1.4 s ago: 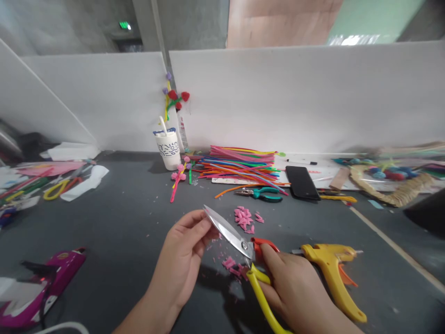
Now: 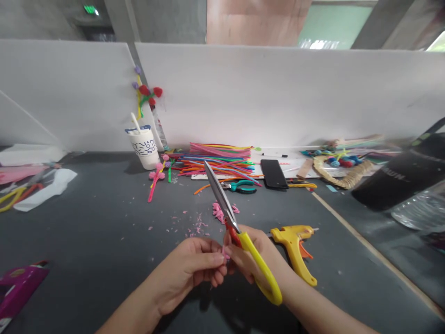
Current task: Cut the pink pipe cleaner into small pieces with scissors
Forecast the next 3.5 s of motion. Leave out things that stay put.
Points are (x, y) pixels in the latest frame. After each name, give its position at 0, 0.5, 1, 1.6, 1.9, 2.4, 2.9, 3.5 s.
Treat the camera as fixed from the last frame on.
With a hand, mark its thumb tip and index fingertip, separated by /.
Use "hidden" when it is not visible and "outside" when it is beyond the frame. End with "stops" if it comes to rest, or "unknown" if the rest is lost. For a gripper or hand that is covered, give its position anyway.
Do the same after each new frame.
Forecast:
scissors with yellow and red handles: (237, 232) (238, 238) (221, 246) (221, 247) (221, 247) (221, 249) (221, 251) (240, 228)
small pink pipe cleaner piece: (225, 253) (206, 232) (177, 213) (176, 213) (176, 213) (175, 213) (173, 213) (216, 246)
left hand: (227, 255)/(230, 262) (209, 234)/(209, 233) (180, 216)/(182, 214) (179, 217)/(182, 214) (179, 218)/(182, 214) (179, 218)/(181, 215) (177, 218)/(179, 216) (219, 249)/(220, 257)
right hand: (224, 250)/(227, 252) (225, 249)/(237, 252) (222, 259)/(228, 254) (220, 262)/(227, 255) (220, 262)/(226, 251) (217, 263)/(225, 255) (216, 265)/(229, 266) (226, 242)/(222, 243)

